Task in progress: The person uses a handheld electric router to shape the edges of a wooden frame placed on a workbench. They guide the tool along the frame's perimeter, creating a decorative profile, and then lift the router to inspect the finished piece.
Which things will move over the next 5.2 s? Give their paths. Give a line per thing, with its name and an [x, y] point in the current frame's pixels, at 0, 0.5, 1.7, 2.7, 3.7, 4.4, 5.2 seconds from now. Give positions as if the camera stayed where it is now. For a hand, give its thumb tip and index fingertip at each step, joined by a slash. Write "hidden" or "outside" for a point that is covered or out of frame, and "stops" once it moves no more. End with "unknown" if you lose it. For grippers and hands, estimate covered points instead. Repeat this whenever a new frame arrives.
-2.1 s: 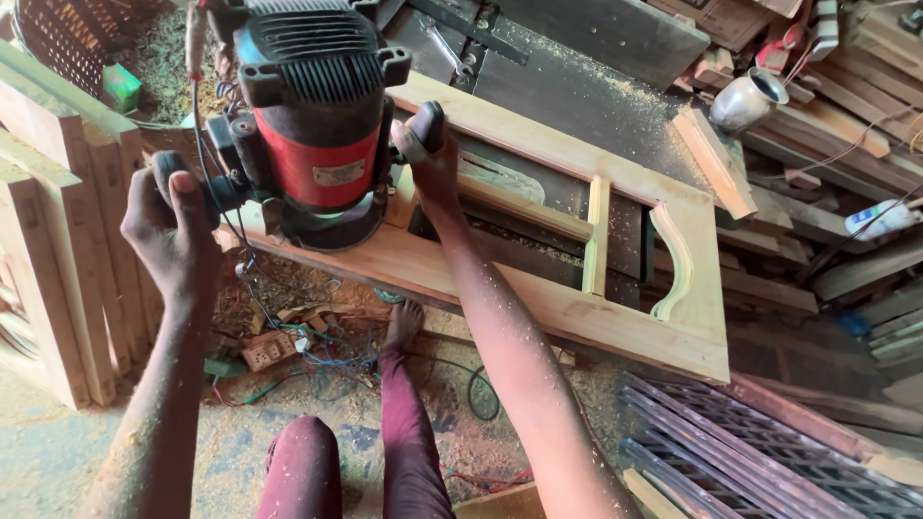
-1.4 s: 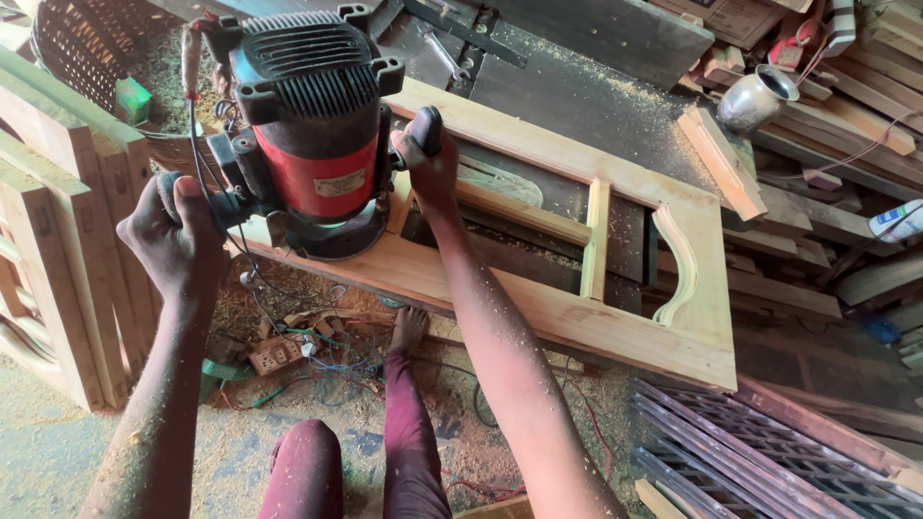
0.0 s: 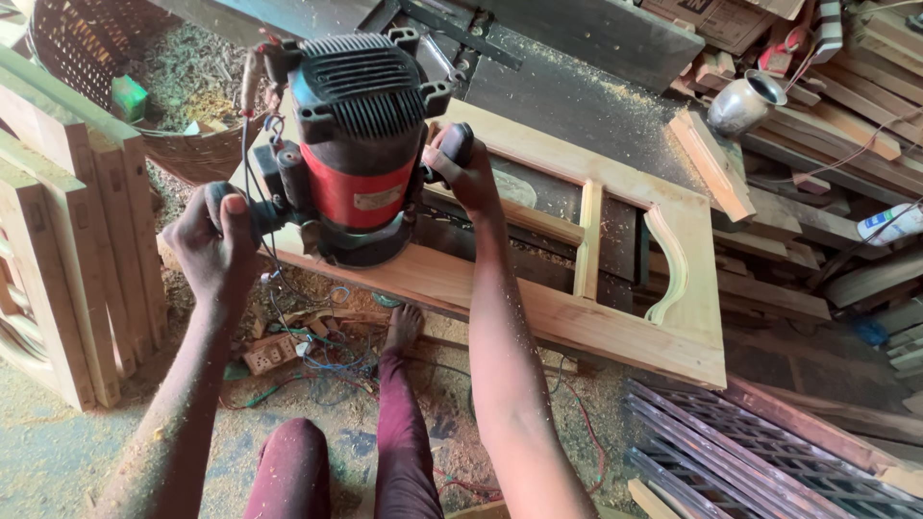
red and black electric router: [358, 156] [363, 162] [358, 164] [367, 146] [359, 132] [351, 135] [336, 133]
left hand: [235, 192]/[234, 219] [246, 199]/[243, 225] [232, 138]/[252, 165] [209, 182]/[230, 178] [191, 170]/[221, 159] [192, 176]/[223, 175] [182, 182]/[207, 169]
right hand: [427, 153]/[433, 157] [432, 155]/[438, 152] [447, 204]/[458, 215] [444, 159]/[445, 161] [437, 150]/[440, 151] [433, 147]/[437, 148] [428, 142]/[432, 146]

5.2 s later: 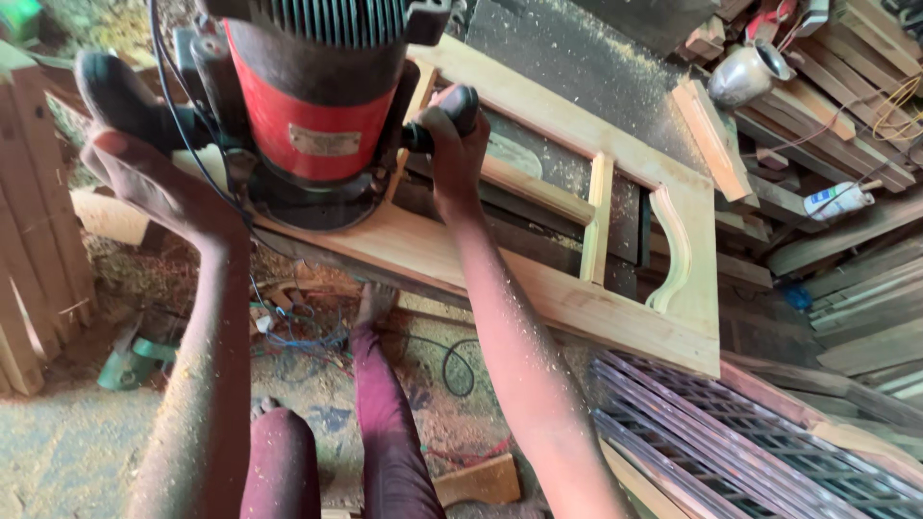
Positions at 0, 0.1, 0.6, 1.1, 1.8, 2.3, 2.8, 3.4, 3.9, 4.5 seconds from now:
red and black electric router: [314, 91] [314, 88] [302, 81] [293, 79] [287, 81] [314, 91] [347, 104] [372, 113] [389, 102] [384, 120]
left hand: [106, 146]/[140, 127] [103, 145]/[135, 121] [85, 151]/[113, 110] [84, 165]/[93, 108] [63, 179]/[89, 93] [56, 160]/[141, 155] [101, 149]/[192, 134] [135, 140]/[173, 160] [207, 66]/[213, 111] [171, 78]/[192, 98]
right hand: [428, 109]/[431, 114] [426, 109]/[430, 114] [415, 106]/[423, 112] [408, 106]/[413, 112] [404, 103]/[407, 109] [420, 111]/[421, 116] [444, 125]/[445, 129] [462, 126]/[463, 129] [479, 150]/[491, 140] [480, 168]/[498, 164]

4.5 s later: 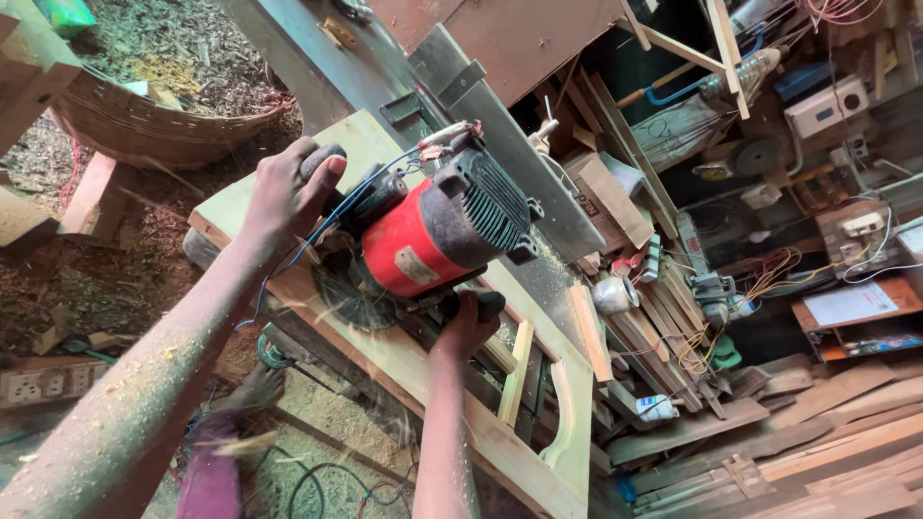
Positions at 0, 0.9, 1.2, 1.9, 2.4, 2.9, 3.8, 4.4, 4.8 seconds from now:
red and black electric router: [433, 235] [421, 237] [417, 237] [433, 199] [469, 166] [501, 161] [506, 164] [499, 156] [498, 159]
left hand: [344, 157]/[325, 166] [323, 164]/[305, 186] [319, 162]/[296, 186] [331, 142]/[298, 170] [391, 103]/[357, 130] [450, 100]/[420, 120] [456, 111]/[425, 130] [458, 140]/[425, 155] [447, 112]/[415, 128]
right hand: [469, 293]/[480, 295] [461, 294]/[478, 295] [458, 295]/[474, 297] [470, 229]/[467, 228] [496, 206]/[492, 205] [527, 202]/[523, 201] [526, 200]/[523, 203] [517, 165]/[518, 162] [520, 188]/[522, 189]

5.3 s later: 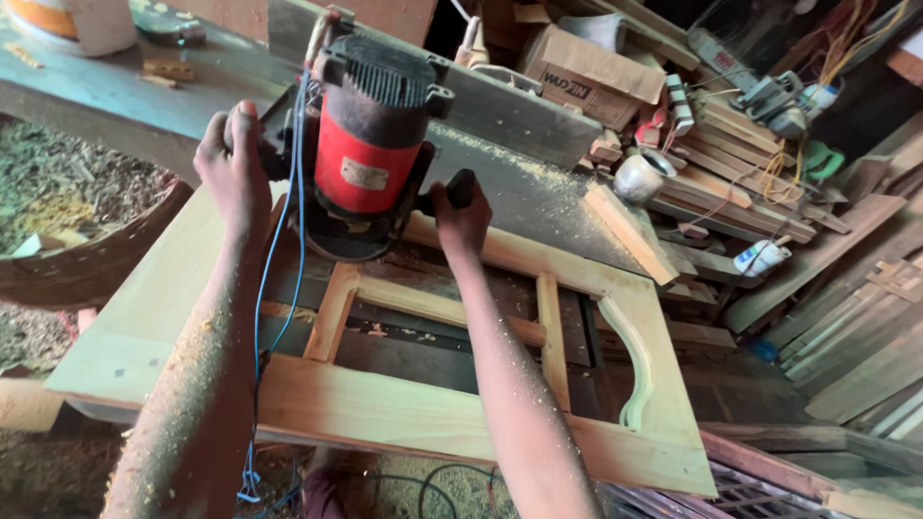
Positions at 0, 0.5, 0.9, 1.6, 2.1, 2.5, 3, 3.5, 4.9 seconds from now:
red and black electric router: [368, 147] [362, 154] [365, 164] [363, 171] [357, 174] [353, 181] [347, 191] [342, 198] [333, 219]
left hand: [241, 106]/[254, 142] [233, 116]/[245, 159] [232, 121]/[243, 165] [226, 123]/[232, 168] [221, 126]/[230, 172] [218, 135]/[225, 181] [210, 144]/[216, 194] [202, 149]/[210, 200] [186, 167]/[188, 221]
right hand: [437, 183]/[446, 192] [437, 192]/[448, 202] [436, 196]/[448, 205] [432, 198]/[443, 211] [424, 208]/[442, 226] [433, 209]/[446, 232] [435, 223]/[449, 236] [429, 236]/[439, 239] [424, 265]/[435, 261]

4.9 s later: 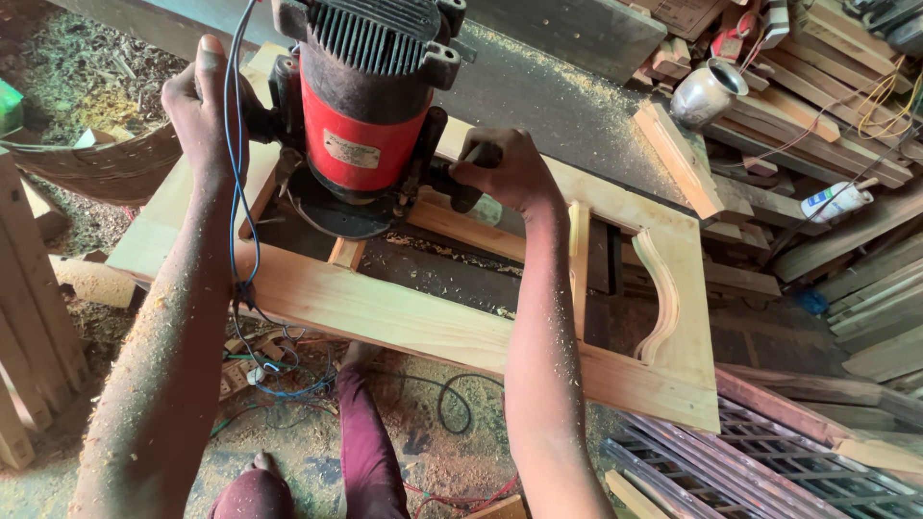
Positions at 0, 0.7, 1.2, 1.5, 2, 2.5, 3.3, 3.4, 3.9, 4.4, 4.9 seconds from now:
red and black electric router: [361, 115] [358, 123] [352, 129] [349, 132] [344, 136] [343, 143] [338, 154] [339, 157] [339, 161] stops
left hand: [206, 42]/[215, 108] [205, 54]/[228, 113] [193, 61]/[232, 121] [192, 66]/[236, 114] [186, 71]/[229, 126] [179, 76]/[228, 131] [182, 87]/[234, 139] [191, 88]/[234, 142] [178, 105]/[223, 146] [182, 111]/[225, 153] [193, 108]/[239, 160]
right hand: [455, 174]/[468, 171] [452, 169]/[470, 178] [462, 159]/[471, 186] [467, 160]/[468, 186] [465, 163]/[466, 185] [462, 173]/[461, 189] [464, 192]/[462, 206] [463, 193]/[461, 208] [465, 192]/[466, 208] stops

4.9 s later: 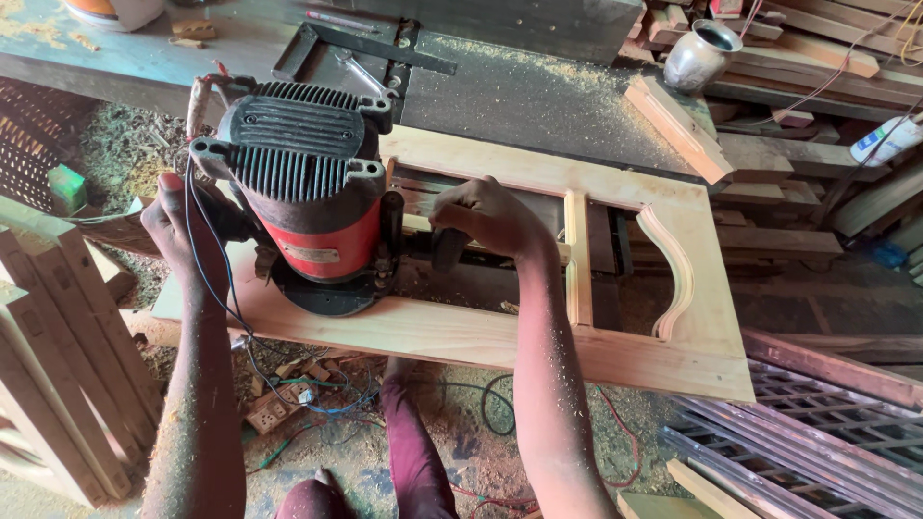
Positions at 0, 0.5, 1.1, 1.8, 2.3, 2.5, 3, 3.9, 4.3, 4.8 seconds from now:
red and black electric router: [309, 205] [310, 211] [312, 213] [296, 228] [297, 233] [301, 231] [308, 222] [312, 199] [315, 184] [318, 184]
left hand: [161, 179]/[219, 216] [161, 188]/[219, 215] [163, 187]/[221, 216] [158, 177]/[215, 212] [153, 182]/[203, 217] [155, 183]/[199, 218] [157, 179]/[201, 215] [160, 157]/[191, 199] [166, 148]/[189, 189] [169, 141]/[195, 184]
right hand: [433, 214]/[445, 229] [435, 214]/[445, 228] [436, 219]/[446, 232] [431, 261]/[432, 284] [434, 263]/[417, 278] [431, 260]/[423, 281] [430, 248]/[431, 268] [428, 223]/[432, 240] [432, 207]/[436, 230] [431, 206]/[438, 226]

